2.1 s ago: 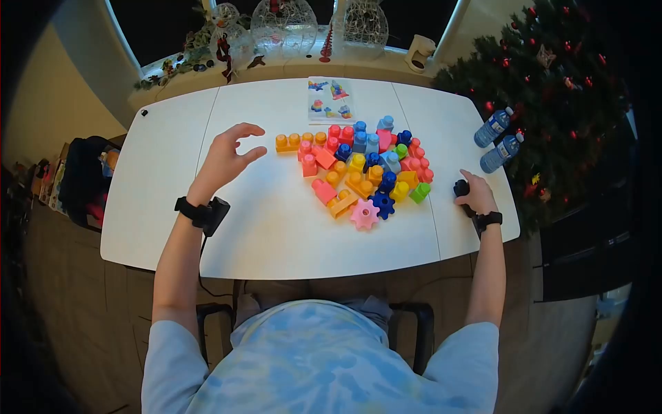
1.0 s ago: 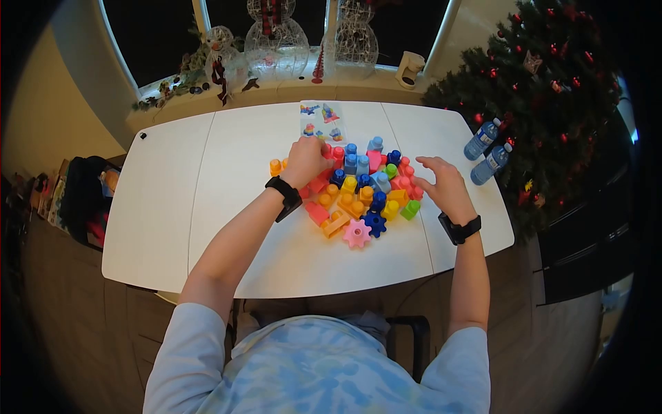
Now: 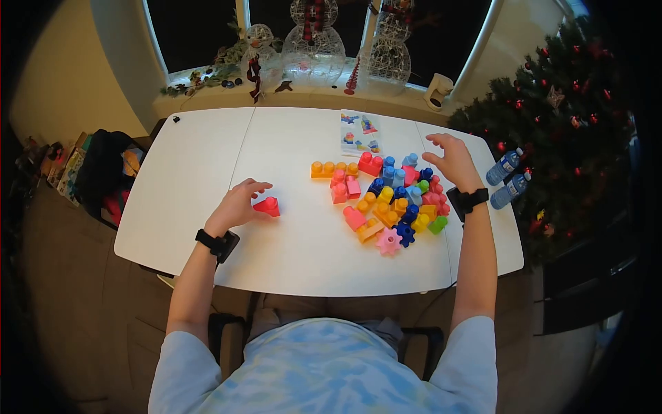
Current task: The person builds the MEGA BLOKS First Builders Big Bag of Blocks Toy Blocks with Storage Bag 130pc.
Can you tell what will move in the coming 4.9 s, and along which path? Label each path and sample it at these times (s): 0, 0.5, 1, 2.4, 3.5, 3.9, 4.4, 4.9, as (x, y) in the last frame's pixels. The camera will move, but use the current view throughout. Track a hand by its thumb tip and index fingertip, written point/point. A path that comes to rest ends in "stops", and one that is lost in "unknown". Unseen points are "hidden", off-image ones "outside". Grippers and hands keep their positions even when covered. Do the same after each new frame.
red sloped block: (267, 207) (264, 211) (266, 218) (268, 221) (269, 221) (271, 222) (275, 228) (276, 227)
red two-stud block: (370, 165) (371, 165) (318, 192) (292, 222) (293, 222) (293, 223) (296, 229) (296, 229)
red sloped block: (410, 175) (410, 175) (410, 175) (410, 174) (408, 150) (320, 219) (315, 226) (313, 230)
left hand: (270, 211)/(269, 189) (265, 219)/(263, 203) (268, 226)/(266, 211) (278, 229)/(274, 215) (282, 229)/(277, 215) (282, 232)/(278, 217) (285, 236)/(283, 222) (286, 238)/(283, 224)
right hand: (423, 155)/(427, 139) (374, 167)/(374, 148) (322, 196)/(317, 180) (410, 181)/(415, 165) (399, 157)/(404, 138) (322, 222)/(311, 198) (313, 233)/(302, 208) (309, 236)/(300, 212)

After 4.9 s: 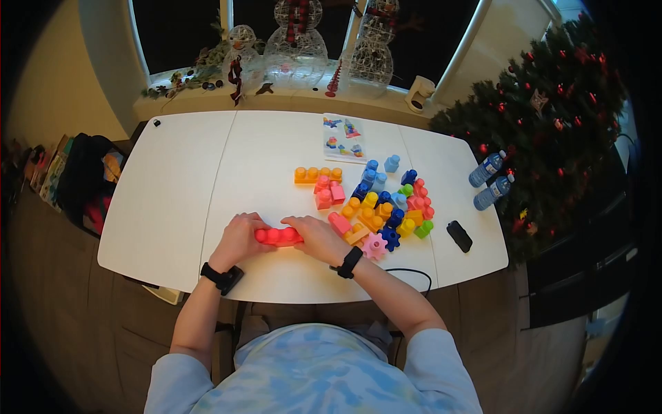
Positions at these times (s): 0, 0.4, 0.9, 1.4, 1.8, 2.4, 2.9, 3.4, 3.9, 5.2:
long pink four-stud block: (423, 199) (424, 198) (424, 197) (306, 209) (278, 233) (280, 235) (281, 237) stops
long orange four-stud block: (318, 176) (318, 176) (318, 176) (318, 176) (318, 176) (318, 176) (318, 176) (318, 176) (286, 188) (282, 226)
left hand: (271, 246)/(267, 231) (257, 247)/(254, 207) (254, 249)/(253, 222) (256, 248)/(255, 226) (256, 248)/(257, 231) (261, 248)/(259, 231) (267, 251)/(262, 228) (291, 174)/(292, 152) (263, 195)/(268, 178) (259, 250)/(259, 216)
right hand: (295, 243)/(285, 219) (388, 177)/(391, 162) (425, 202)/(432, 193) (319, 217)/(315, 199) (292, 234)/(283, 224) (290, 236)/(284, 227) (289, 240)/(283, 228) (294, 245)/(285, 226) (306, 245)/(302, 215) (326, 192)/(328, 171)

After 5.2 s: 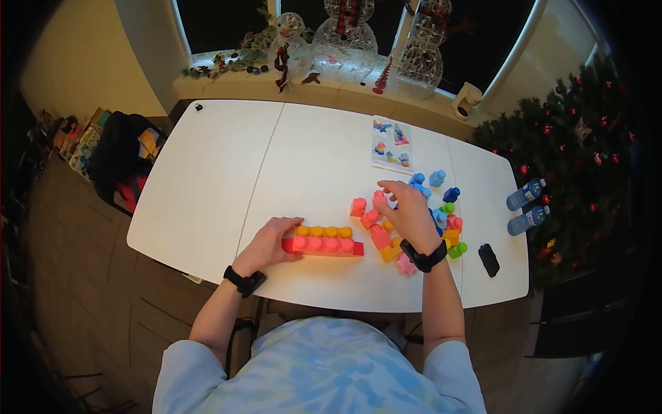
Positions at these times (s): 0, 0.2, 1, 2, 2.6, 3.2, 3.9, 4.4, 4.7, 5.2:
small pink one-stud block: (358, 207) (356, 207) (299, 227) stops
small pink one-stud block: (370, 218) (370, 218) (370, 218) (370, 218) (347, 206) (315, 225) stops
small pink one-stud block: (380, 200) (380, 200) (380, 200) (380, 200) (380, 200) (380, 200) (380, 200) (380, 200) (378, 200) (336, 220)
left hand: (298, 252)/(302, 219) (298, 253)/(301, 217) (298, 253)/(294, 206) (302, 252)/(302, 217) stops
right hand: (373, 207)/(378, 184) (356, 206)/(355, 190) (305, 223)/(303, 218) (375, 188)/(373, 179) (352, 209)/(352, 196) (318, 227)/(313, 214) (316, 224)/(313, 220) (375, 185)/(384, 171) (375, 201)/(378, 187) (338, 224)/(343, 208)

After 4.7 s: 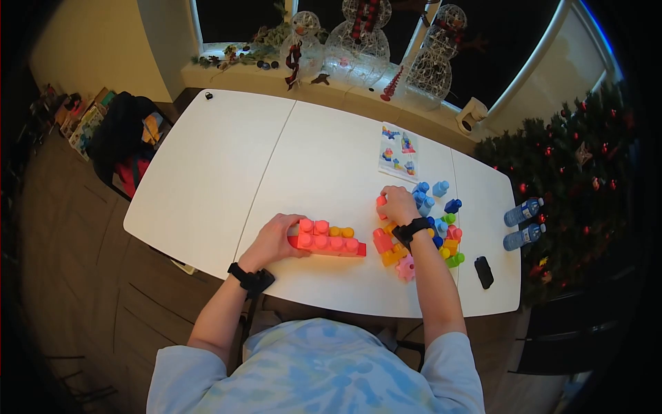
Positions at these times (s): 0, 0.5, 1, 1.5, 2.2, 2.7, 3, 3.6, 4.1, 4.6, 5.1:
small pink one-stud block: (382, 205) (344, 221) (336, 228) stops
small pink one-stud block: (383, 241) hidden hidden hidden hidden (378, 234) (376, 232) (351, 230) stops
right hand: (379, 206)/(383, 192) (346, 225)/(351, 210) (338, 226)/(341, 219) (338, 227)/(330, 217) (346, 225)/(339, 213) (375, 237)/(379, 228) (373, 234)/(375, 223) (353, 229)/(350, 221) (350, 231)/(347, 219) (326, 249)/(333, 214) (372, 226)/(398, 180)

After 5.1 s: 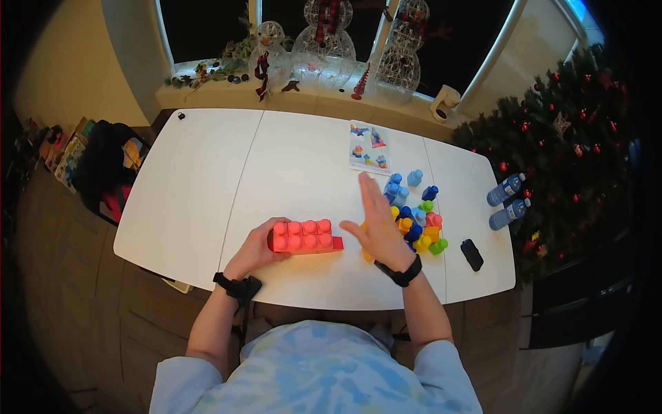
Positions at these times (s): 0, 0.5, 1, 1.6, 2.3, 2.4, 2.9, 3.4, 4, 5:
small pink one-stud block: (324, 226) (324, 225) (322, 225) (324, 225) (311, 227) (310, 227) (317, 226) (325, 225) stops
orange two-stud block: (368, 254) (368, 254) (368, 254) (371, 246) (293, 231) stops
orange two-stud block: (372, 219) (372, 219) (372, 219) (372, 219) (372, 219) (372, 219) (372, 219) (372, 219) (365, 213) (312, 230)
right hand: (342, 222)/(362, 174) (450, 216)/(475, 186) (415, 230)/(421, 216) (368, 255)/(368, 232) (297, 244)/(291, 214) (296, 244)/(289, 214) (297, 248)/(288, 215) (370, 213)/(383, 188) (365, 223)/(370, 198) (313, 242)/(308, 216)

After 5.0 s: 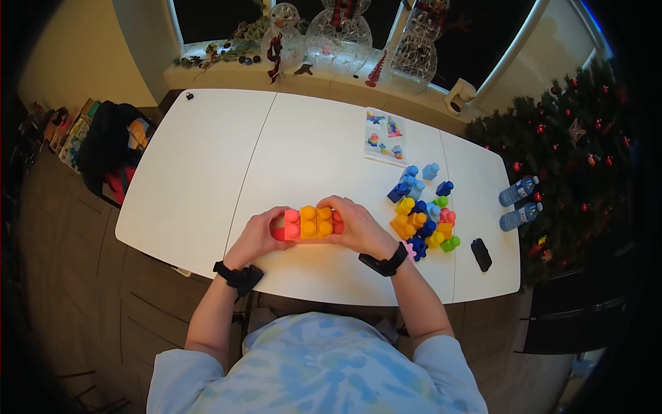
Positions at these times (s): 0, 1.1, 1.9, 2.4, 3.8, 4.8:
small orange one-stud block: (418, 220) (419, 219) (292, 210) stops
small orange one-stud block: (445, 230) (445, 230) (445, 230) (445, 230) (447, 228) (346, 212)
right hand: (325, 234)/(322, 206) (419, 221)/(421, 209) (292, 212)/(290, 203) (290, 214)/(290, 207) (443, 232)/(446, 218) (345, 214)/(342, 196)

